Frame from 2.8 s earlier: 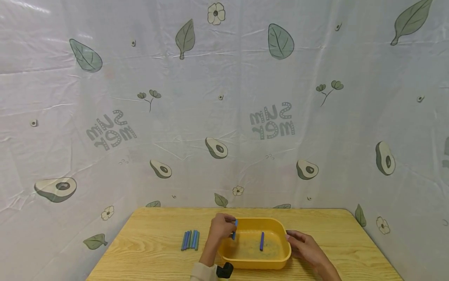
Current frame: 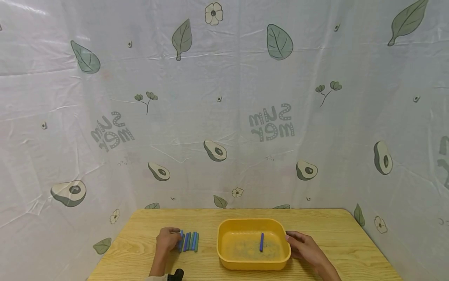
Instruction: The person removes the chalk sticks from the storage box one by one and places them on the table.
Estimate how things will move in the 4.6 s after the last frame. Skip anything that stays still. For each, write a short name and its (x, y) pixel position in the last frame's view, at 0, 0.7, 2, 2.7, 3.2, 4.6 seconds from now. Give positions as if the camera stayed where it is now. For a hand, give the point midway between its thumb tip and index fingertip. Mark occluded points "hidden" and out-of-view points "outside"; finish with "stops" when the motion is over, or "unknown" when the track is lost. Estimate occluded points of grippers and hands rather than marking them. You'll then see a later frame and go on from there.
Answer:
left hand: (184, 235) (183, 236) (204, 224) (232, 218) (247, 220) (267, 233)

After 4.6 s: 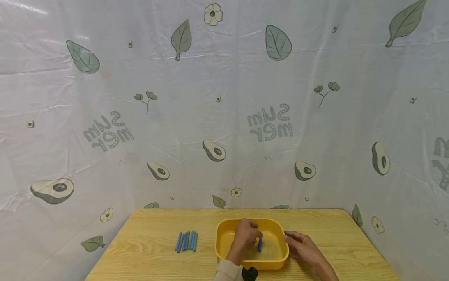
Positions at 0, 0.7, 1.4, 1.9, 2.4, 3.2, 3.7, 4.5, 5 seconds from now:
dark blue chalk stick: (260, 243) (260, 243) (261, 241) (261, 239) (257, 236) (248, 230) (234, 224) (212, 222) (198, 224)
left hand: (265, 233) (268, 237) (267, 236) (267, 234) (264, 230) (254, 225) (240, 219) (218, 217) (203, 218)

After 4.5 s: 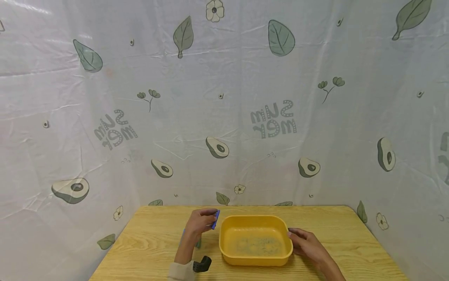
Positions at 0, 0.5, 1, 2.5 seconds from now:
dark blue chalk stick: (215, 219) (201, 221) (187, 224) (180, 238)
left hand: (221, 214) (206, 216) (192, 219) (184, 233)

